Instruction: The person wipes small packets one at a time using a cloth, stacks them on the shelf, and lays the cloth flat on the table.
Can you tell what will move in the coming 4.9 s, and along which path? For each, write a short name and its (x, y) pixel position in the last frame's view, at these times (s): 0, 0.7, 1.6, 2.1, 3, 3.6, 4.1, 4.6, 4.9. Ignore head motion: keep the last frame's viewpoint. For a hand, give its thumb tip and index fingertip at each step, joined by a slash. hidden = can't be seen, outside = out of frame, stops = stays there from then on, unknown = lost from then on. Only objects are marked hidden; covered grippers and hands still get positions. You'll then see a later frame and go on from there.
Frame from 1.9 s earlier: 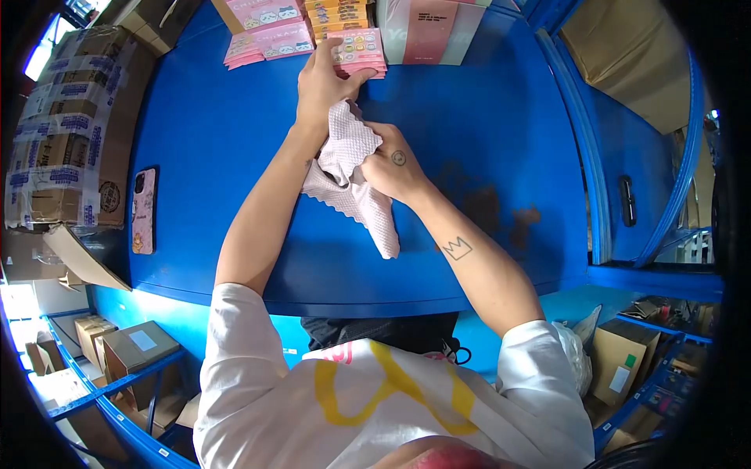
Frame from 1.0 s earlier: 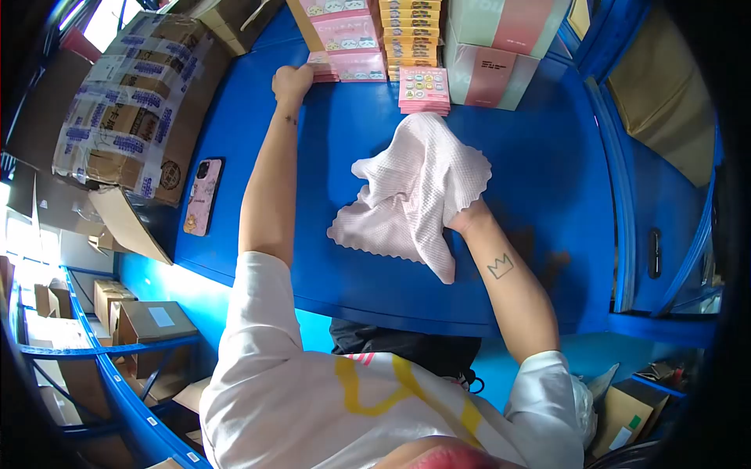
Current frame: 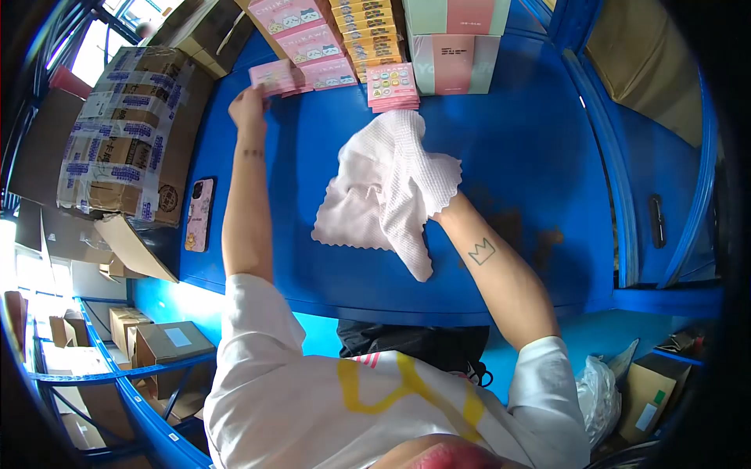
pale pink cloth: (387, 190) (424, 214) (407, 204) (415, 234) (414, 203) (407, 199) (388, 198) (396, 194) (389, 199)
small bunch of pink packets: (272, 77) (402, 172) (389, 170) (400, 189) (392, 163) (368, 145) (366, 149) (385, 133) (396, 81)
left hand: (263, 89)/(263, 90) (418, 193)/(409, 141) (420, 204)/(409, 143) (420, 223)/(413, 157) (395, 180)/(391, 137) (366, 177)/(359, 132) (353, 180)/(362, 135) (362, 154)/(378, 113) (373, 101)/(382, 70)
right hand: (405, 141)/(381, 145) (431, 140)/(405, 129) (399, 164)/(392, 129) (407, 166)/(393, 142) (426, 140)/(402, 131) (442, 121)/(394, 119) (405, 122)/(374, 128) (426, 122)/(385, 118) (402, 127)/(369, 145)

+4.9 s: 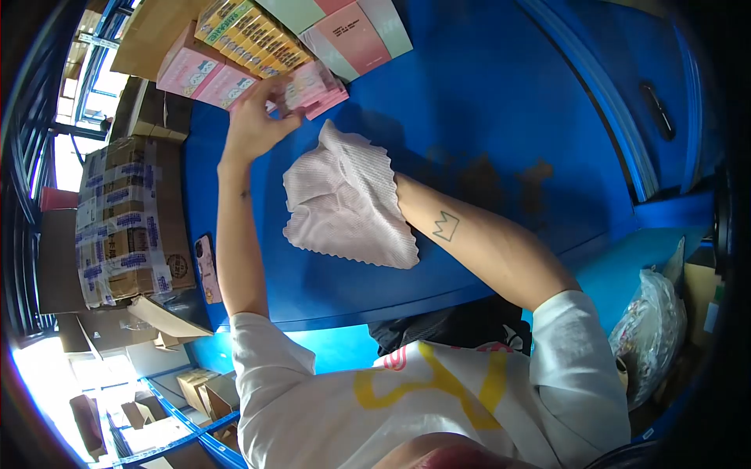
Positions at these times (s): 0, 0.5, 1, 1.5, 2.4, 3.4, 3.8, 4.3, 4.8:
pale pink cloth: (347, 199) (347, 201) (349, 202) (352, 201) (336, 202) (337, 204) (352, 208) (379, 205) (369, 193)
small bunch of pink packets: (238, 123) (238, 123) (238, 123) (238, 123) (234, 122) (218, 124) (322, 176) (345, 184) (324, 172)
left hand: (294, 114)/(289, 81) (318, 106)/(303, 84) (326, 106)/(297, 78) (324, 105)/(282, 79) (217, 130)/(216, 130) (209, 136)/(212, 137) (305, 181)/(294, 169) (366, 202)/(351, 155) (347, 182)/(332, 142)
right hand: (329, 126)/(309, 156) (330, 137)/(313, 166) (320, 143)/(305, 153) (312, 137)/(312, 159) (310, 131)/(306, 152) (315, 119)/(306, 151) (333, 117)/(300, 134) (345, 146)/(319, 132) (340, 154)/(325, 135)

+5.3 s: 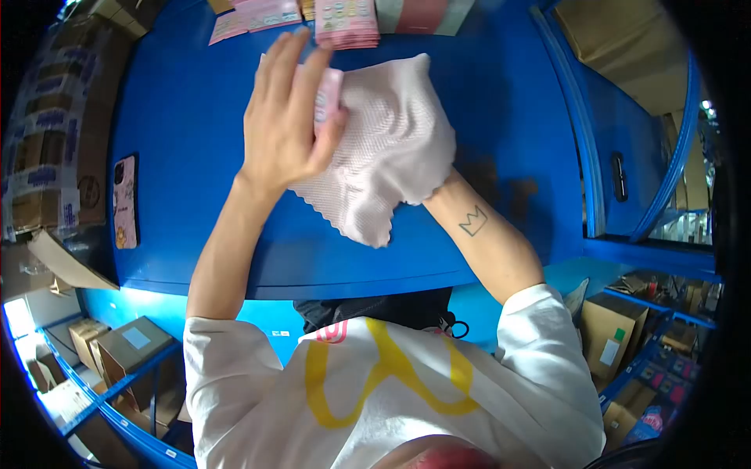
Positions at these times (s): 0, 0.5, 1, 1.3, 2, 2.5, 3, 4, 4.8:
pale pink cloth: (375, 147) (359, 145) (395, 153) (371, 149) (341, 153) (348, 149) (354, 141) (338, 143) (342, 144)
small bunch of pink packets: (324, 100) (250, 111) (363, 135) (339, 114) (259, 86) (302, 94) (313, 96) (345, 9) (346, 12)
left hand: (345, 107)/(338, 54) (289, 101)/(286, 54) (390, 155)/(378, 85) (380, 157)/(373, 84) (228, 76)/(258, 38) (307, 89)/(289, 46) (323, 136)/(316, 82) (360, 36)/(350, 8) (362, 37)/(342, 8)
right hand: (384, 112)/(361, 66) (344, 118)/(340, 85) (387, 97)/(362, 69) (388, 86)/(361, 72) (397, 90)/(350, 87) (399, 80)/(351, 80) (395, 76)/(350, 71) (371, 78)/(333, 85) (373, 75)/(333, 81)

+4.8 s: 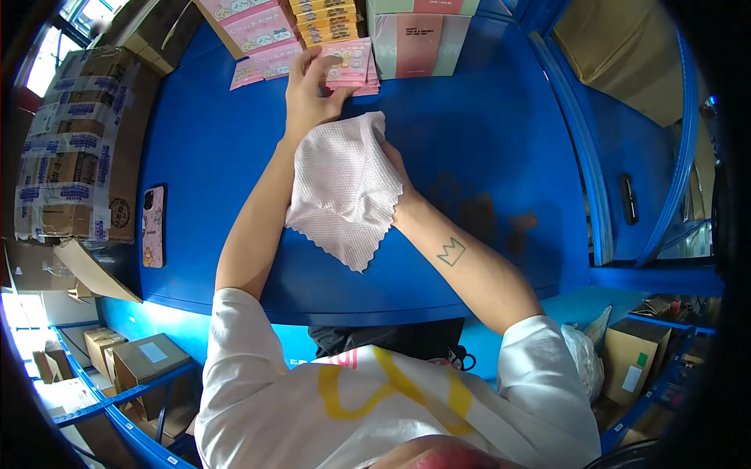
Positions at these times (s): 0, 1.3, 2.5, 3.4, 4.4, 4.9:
pale pink cloth: (344, 188) (340, 188) (343, 183) (366, 197) (349, 191) (366, 229)
small bunch of pink packets: (245, 74) (245, 74) (246, 77) (343, 154) (282, 139) (367, 174)
left hand: (360, 86)/(341, 59) (284, 73)/(267, 54) (210, 101)/(211, 91) (361, 177)/(359, 133) (255, 151)/(259, 114) (385, 204)/(366, 139)
right hand: (368, 124)/(335, 130) (361, 129)/(330, 137) (373, 126)/(338, 129) (403, 129)/(357, 116) (389, 123)/(353, 126) (396, 128)/(348, 123)

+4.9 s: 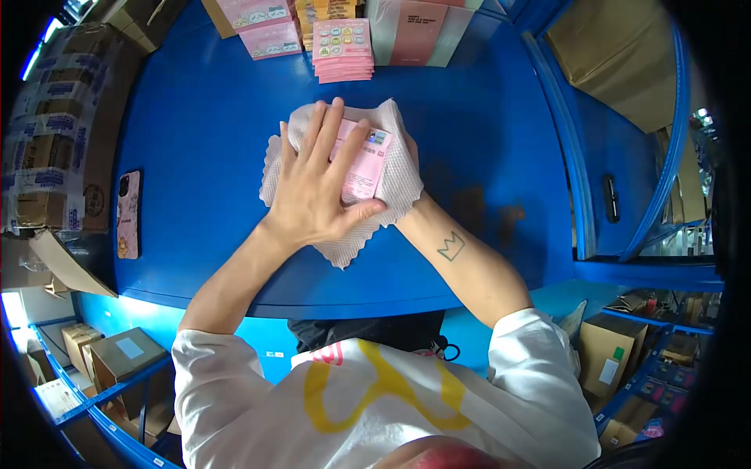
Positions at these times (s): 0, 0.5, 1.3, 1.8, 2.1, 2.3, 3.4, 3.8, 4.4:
pale pink cloth: (358, 217) (327, 162) (314, 184) (316, 184) (317, 189) (328, 188) (319, 183) (298, 185) (328, 258)
small bunch of pink packets: (361, 159) (283, 118) (344, 36) stops
left hand: (380, 190)/(364, 123) (299, 137)/(288, 114) (344, 55)/(314, 26) (358, 65)/(335, 27) (349, 70)/(332, 25) (341, 74)/(334, 23) (255, 134)/(263, 123) (217, 145)/(216, 120) (233, 281)/(236, 278)
right hand: (392, 114)/(344, 105) (378, 109)/(341, 103) (319, 148)/(302, 159) (321, 145)/(300, 155) (324, 149)/(300, 157) (331, 157)/(324, 158) (374, 138)/(368, 136) (391, 129)/(389, 125) (462, 262)/(449, 268)

